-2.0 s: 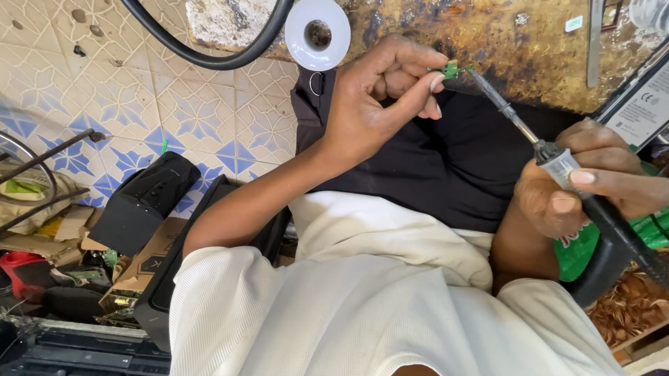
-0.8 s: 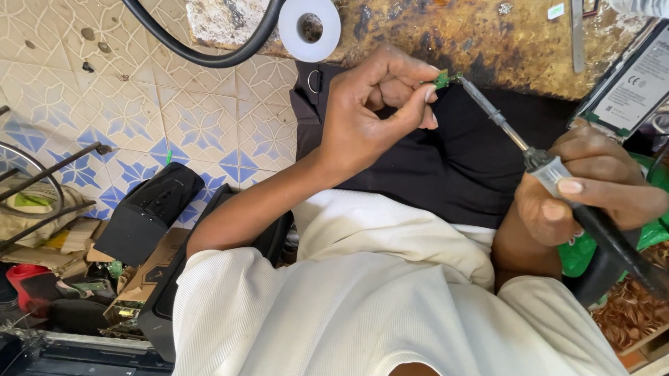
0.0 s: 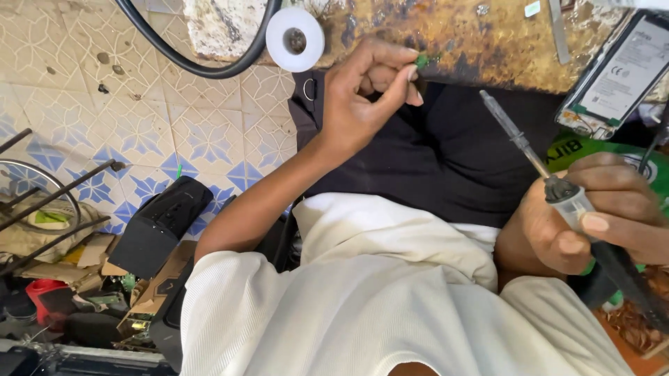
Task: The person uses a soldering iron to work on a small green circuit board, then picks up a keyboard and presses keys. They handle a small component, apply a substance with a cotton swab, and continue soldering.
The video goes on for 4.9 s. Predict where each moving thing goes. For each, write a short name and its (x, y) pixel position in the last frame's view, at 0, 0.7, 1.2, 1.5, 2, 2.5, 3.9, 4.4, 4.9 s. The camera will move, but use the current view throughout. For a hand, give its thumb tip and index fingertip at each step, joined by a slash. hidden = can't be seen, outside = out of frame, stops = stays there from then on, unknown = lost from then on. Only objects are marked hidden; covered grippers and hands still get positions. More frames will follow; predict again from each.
soldering iron: (571, 205) (546, 172) (543, 167) (543, 166) (531, 155) (528, 153) (524, 155) stops
right hand: (571, 241)/(569, 214) (537, 207)/(564, 186) (534, 203)/(558, 178) (531, 205)/(557, 180) (525, 186)/(548, 163) (525, 184)/(548, 160) (522, 187)/(543, 165) (521, 184)/(541, 165) (515, 187)/(537, 164)

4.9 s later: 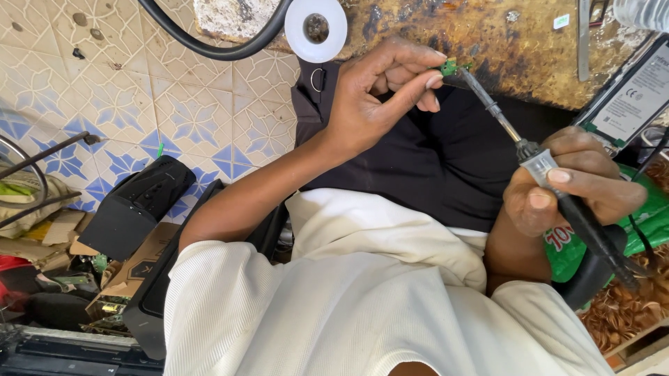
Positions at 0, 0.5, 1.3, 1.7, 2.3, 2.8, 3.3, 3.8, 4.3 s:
soldering iron: (541, 168) (543, 178) (509, 173) stops
right hand: (533, 202)/(556, 180) (542, 210)/(566, 191) (504, 198)/(516, 188) (503, 197)/(515, 187) (505, 197)/(514, 185) (505, 196)/(513, 183) stops

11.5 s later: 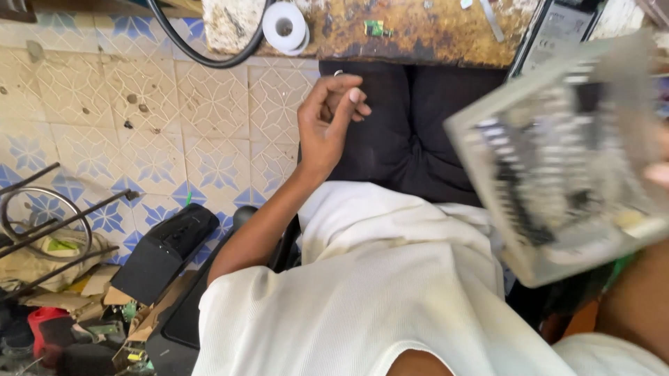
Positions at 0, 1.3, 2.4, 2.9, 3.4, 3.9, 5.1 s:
left hand: (353, 91)/(359, 80) (392, 131)/(369, 126) (393, 171)/(383, 153) (388, 156)/(375, 154) (395, 141)/(394, 121) (378, 115)/(387, 108) (391, 124)/(390, 112)

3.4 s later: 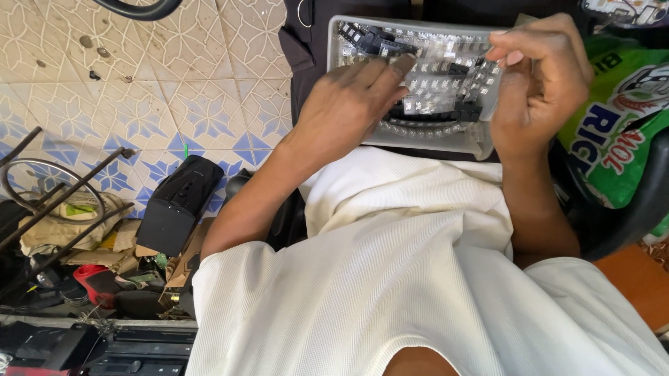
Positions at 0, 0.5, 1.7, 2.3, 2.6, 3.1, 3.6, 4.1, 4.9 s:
grey plastic tray of component strips: (418, 86) (420, 87) (429, 87) (427, 90) (428, 94) (426, 102) (425, 95) (417, 90) (419, 87)
long clear component strip: hidden hidden hidden (454, 87) (458, 87) (467, 75) hidden hidden hidden
left hand: (409, 95)/(407, 68) (385, 67)/(398, 56) (404, 76)/(401, 59) (382, 69)/(405, 41) (403, 98)/(409, 71) (389, 89)/(392, 66) (329, 54)/(337, 21) (346, 53)/(359, 41) (360, 59)/(350, 68)
right hand: (518, 55)/(493, 40) (517, 52)/(492, 43) (553, 61)/(540, 53) (503, 52)/(503, 50) (523, 73)/(513, 62) (539, 65)/(534, 54) (430, 104)/(416, 85) (418, 100)/(410, 96) (422, 96)/(421, 87)

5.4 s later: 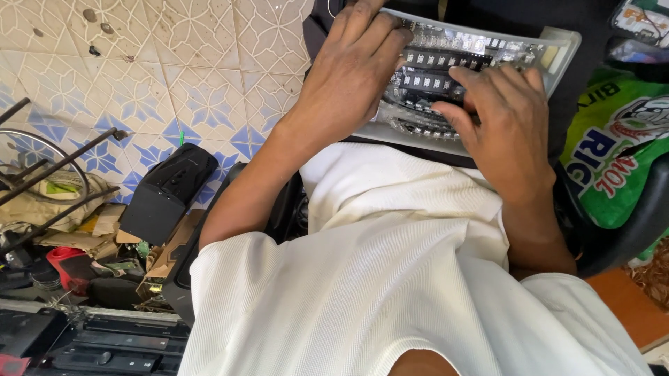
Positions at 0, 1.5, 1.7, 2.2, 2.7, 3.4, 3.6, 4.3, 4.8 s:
short clear component strip: hidden hidden (426, 81) (428, 84) (411, 121) (412, 86) (410, 92) (406, 94) (378, 110)
left hand: (400, 54)/(406, 41) (407, 90)/(391, 71) (400, 104)/(393, 70) (408, 96)/(391, 71) (400, 97)/(442, 102) (404, 91)/(430, 97) (393, 75)/(415, 109) (410, 105)/(441, 78) (346, 62)/(391, 80)
right hand: (431, 104)/(452, 75) (435, 106)/(443, 105) (450, 91)/(450, 97) (457, 85)/(457, 92) (428, 133)/(428, 124) (429, 88)/(426, 66) (416, 99)/(421, 79) (417, 86)/(416, 68) (395, 124)/(390, 111)

